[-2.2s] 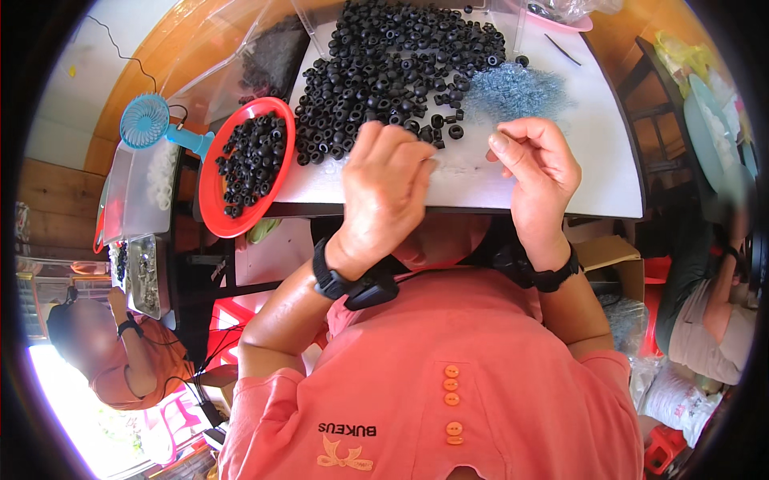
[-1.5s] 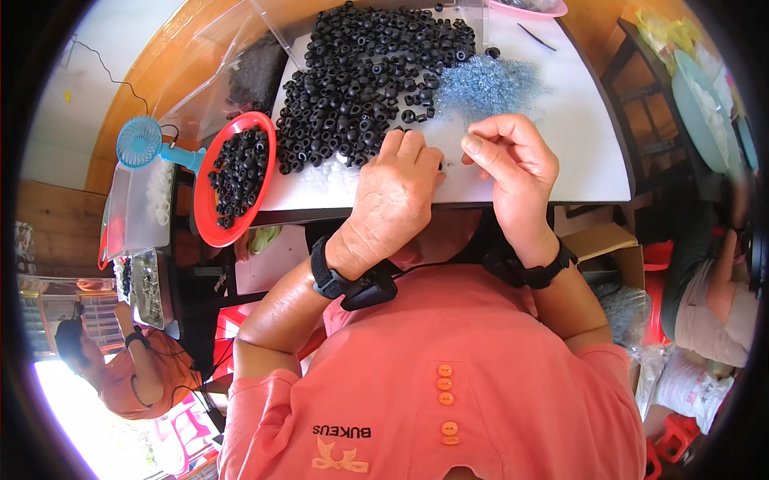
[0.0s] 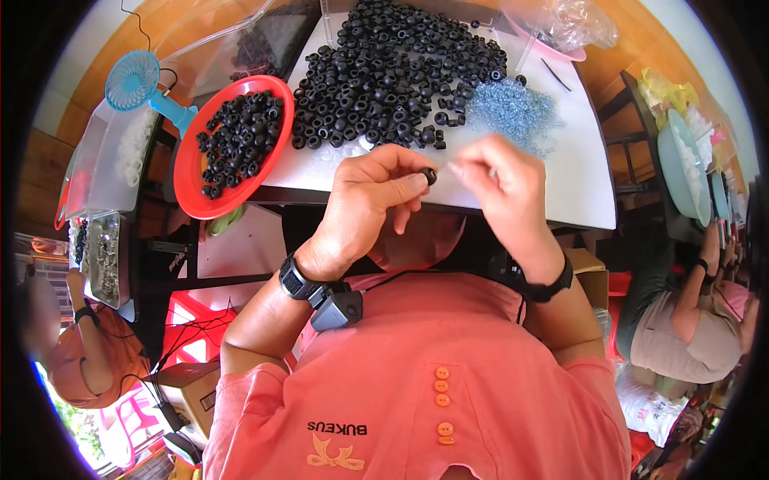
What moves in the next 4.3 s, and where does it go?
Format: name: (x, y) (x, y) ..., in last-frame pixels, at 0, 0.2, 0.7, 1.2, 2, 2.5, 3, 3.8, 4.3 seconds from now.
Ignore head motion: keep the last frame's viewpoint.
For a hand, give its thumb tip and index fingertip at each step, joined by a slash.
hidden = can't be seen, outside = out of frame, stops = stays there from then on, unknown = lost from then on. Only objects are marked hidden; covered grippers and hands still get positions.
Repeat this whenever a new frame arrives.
black plastic bead cap: (428, 176) (418, 170) (405, 163) (404, 127) (409, 131) (412, 136) (424, 148) (430, 159) (429, 154)
black plastic bead cap: (440, 145) (441, 144) (455, 154) (384, 200) hidden hidden hidden hidden hidden
left hand: (420, 177)/(428, 171) (410, 168)/(421, 163) (400, 162)/(412, 156) (394, 127)/(404, 117) (396, 132)/(407, 122) (402, 138)/(411, 128) (416, 148)/(424, 138) (425, 160)/(430, 151) (420, 153)/(427, 148)
right hand: (459, 166)/(465, 163) (458, 146)/(455, 141) (461, 154)/(463, 150) (393, 200)/(398, 196) (392, 202)/(405, 202) (394, 208)/(406, 201) (452, 144)/(458, 137) (438, 149)/(438, 144) (438, 145)/(438, 144)

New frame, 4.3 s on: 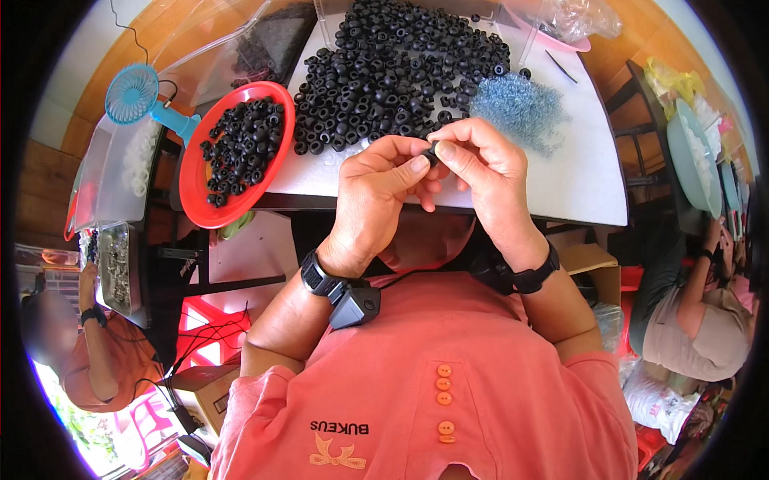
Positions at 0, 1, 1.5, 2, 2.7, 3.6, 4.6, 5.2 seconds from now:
black plastic bead cap: (430, 156) (437, 160) (437, 168) (435, 164) (433, 165) (449, 184) hidden (454, 179)
left hand: (422, 155)/(429, 149) (428, 160)/(433, 155) (430, 165)/(434, 160) (428, 162)/(433, 157) (426, 162)/(430, 159) (444, 180)/(445, 190) (443, 198)/(453, 184) (451, 191)/(454, 178)
right hand: (440, 146)/(439, 145) (452, 158)/(455, 153) (449, 160)/(454, 158) (445, 152)/(452, 154) (449, 170)/(445, 155) (439, 192)/(458, 181) (453, 196)/(462, 181) (471, 179)/(470, 174)

